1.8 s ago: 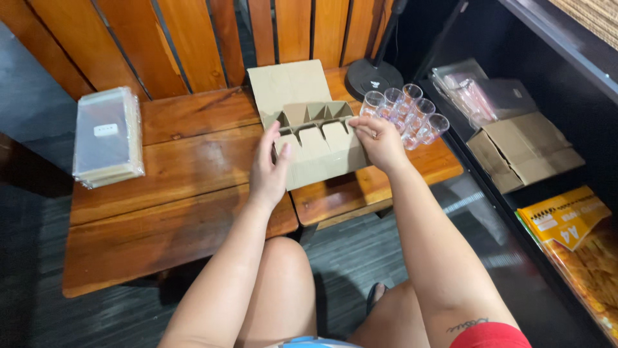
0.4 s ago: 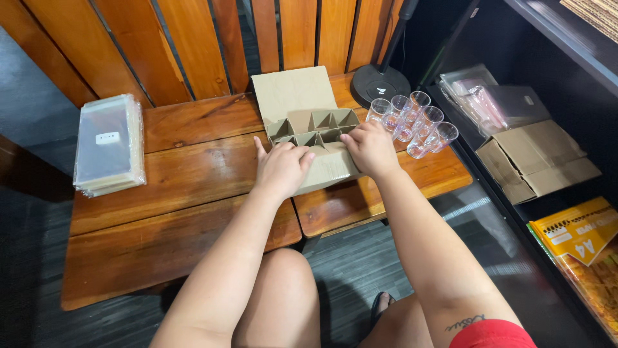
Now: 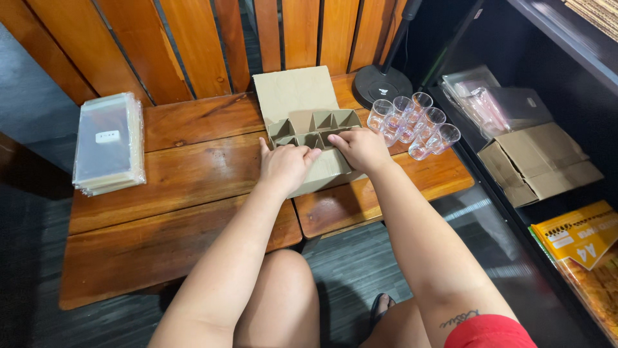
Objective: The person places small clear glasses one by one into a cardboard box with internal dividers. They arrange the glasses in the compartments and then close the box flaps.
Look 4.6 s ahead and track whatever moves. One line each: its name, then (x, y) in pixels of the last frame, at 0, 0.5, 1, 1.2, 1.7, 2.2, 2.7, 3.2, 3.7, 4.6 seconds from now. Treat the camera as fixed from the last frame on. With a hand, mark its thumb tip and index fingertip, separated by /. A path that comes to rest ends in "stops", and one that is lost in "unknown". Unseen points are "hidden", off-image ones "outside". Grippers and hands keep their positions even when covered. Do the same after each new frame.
left hand: (316, 148)/(311, 155) (322, 150)/(316, 152) (322, 147)/(316, 156) (317, 144)/(313, 158) (323, 148)/(315, 153) (324, 146)/(320, 151) (320, 144)/(317, 155) (316, 151)/(311, 154) (318, 159)/(308, 139) (322, 150)/(322, 152)
right hand: (331, 134)/(335, 144) (327, 137)/(332, 140) (320, 137)/(332, 153) (317, 135)/(331, 149) (328, 136)/(339, 150) (321, 142)/(328, 150) (322, 140)/(328, 148) (332, 150)/(332, 151) (341, 154)/(338, 149) (327, 145)/(327, 152)

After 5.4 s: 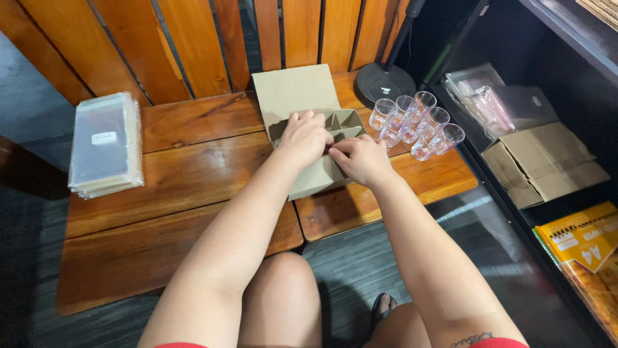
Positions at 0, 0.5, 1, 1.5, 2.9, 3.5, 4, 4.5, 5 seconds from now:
left hand: (330, 139)/(332, 150) (328, 148)/(322, 152) (322, 145)/(324, 151) (325, 144)/(328, 149) (333, 146)/(324, 156) (343, 156)/(342, 155) (347, 151)/(343, 155) (346, 153)/(339, 148) (343, 185)/(330, 150)
right hand: (333, 150)/(331, 156) (333, 154)/(332, 154) (335, 159)/(332, 157) (337, 168)/(335, 161) (350, 143)/(352, 149) (345, 141)/(349, 143) (344, 139)/(348, 142) (345, 138)/(348, 140) (343, 162)/(350, 139)

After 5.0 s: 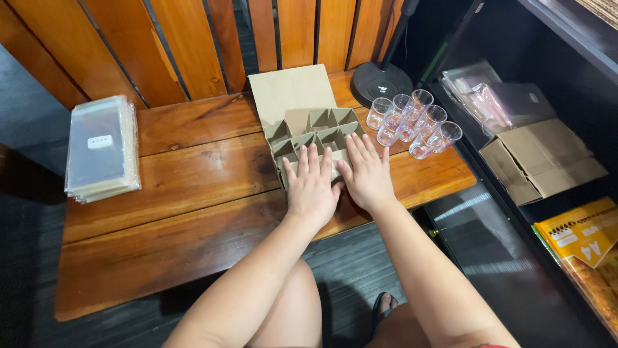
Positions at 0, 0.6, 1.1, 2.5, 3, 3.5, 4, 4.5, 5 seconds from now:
left hand: (341, 185)/(328, 151) (329, 198)/(328, 152) (334, 184)/(328, 157) (307, 131)/(313, 122) (302, 196)/(301, 176) (308, 205)/(299, 176) (390, 210)/(386, 191) (425, 168)/(416, 146) (417, 166)/(413, 142)
right hand: (341, 162)/(347, 139) (335, 163)/(345, 140) (341, 164)/(345, 142) (364, 172)/(373, 146) (362, 181)/(362, 162) (364, 182)/(361, 162) (412, 171)/(414, 162) (427, 158)/(444, 149) (417, 157)/(435, 148)

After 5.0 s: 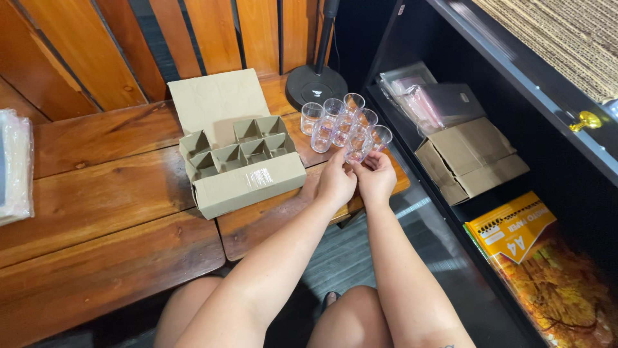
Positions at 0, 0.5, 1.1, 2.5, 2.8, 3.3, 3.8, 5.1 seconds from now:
small clear glass: (356, 150) (358, 153) (316, 136) (278, 145) stops
left hand: (350, 171)/(345, 147) (352, 174)/(346, 151) (316, 167)/(303, 138) (291, 183)/(277, 155) (288, 185)/(276, 155) (294, 183)/(277, 156) (297, 183)/(278, 157) (377, 157)/(368, 134)
right hand: (350, 162)/(368, 152) (348, 165)/(366, 151) (314, 146)/(328, 128) (285, 154)/(265, 137) (280, 154)/(266, 141) (301, 168)/(292, 153) (303, 172)/(295, 158) (370, 149)/(389, 135)

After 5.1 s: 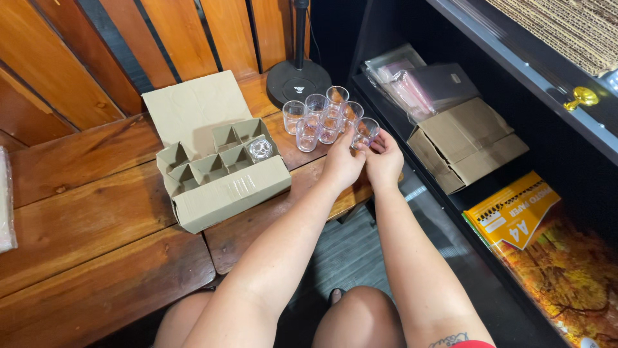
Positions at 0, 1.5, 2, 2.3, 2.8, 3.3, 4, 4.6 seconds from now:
small clear glass: (363, 134) (238, 155) (232, 157) stops
left hand: (363, 151)/(353, 128) (231, 176)/(222, 145) (228, 178)/(218, 159) (229, 180)/(216, 165) (226, 181)/(212, 163) (228, 180)/(215, 163) (321, 182)/(316, 156) (313, 151)/(286, 136)
right hand: (356, 143)/(376, 127) (231, 161)/(254, 129) (232, 172)/(241, 142) (234, 171)/(240, 147) (233, 170)/(240, 150) (235, 169)/(241, 151) (322, 156)/(326, 146) (314, 149)/(322, 137)

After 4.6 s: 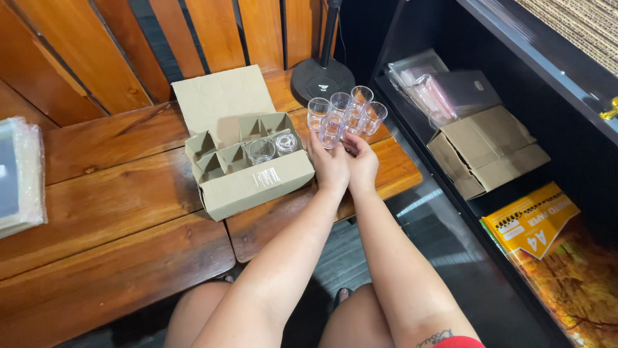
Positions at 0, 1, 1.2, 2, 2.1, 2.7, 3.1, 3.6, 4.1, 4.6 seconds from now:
small clear glass: (330, 132) (347, 150) (349, 149) (279, 155) (275, 155) (240, 157) (226, 158) (222, 154) (224, 161) (229, 160)
left hand: (338, 147)/(312, 131) (356, 175)/(329, 148) (364, 181)/(330, 148) (280, 180)/(267, 155) (271, 177)/(261, 157) (215, 174)/(214, 165) (212, 170)/(215, 162) (212, 169)/(215, 160) (217, 169)/(215, 155) (230, 170)/(222, 152)
right hand: (339, 145)/(348, 134) (342, 169)/(353, 149) (346, 169)/(360, 146) (276, 171)/(292, 148) (269, 170)/(283, 147) (242, 161)/(248, 134) (232, 165)/(221, 142) (222, 169)/(217, 155) (229, 162)/(232, 163) (246, 156)/(243, 157)

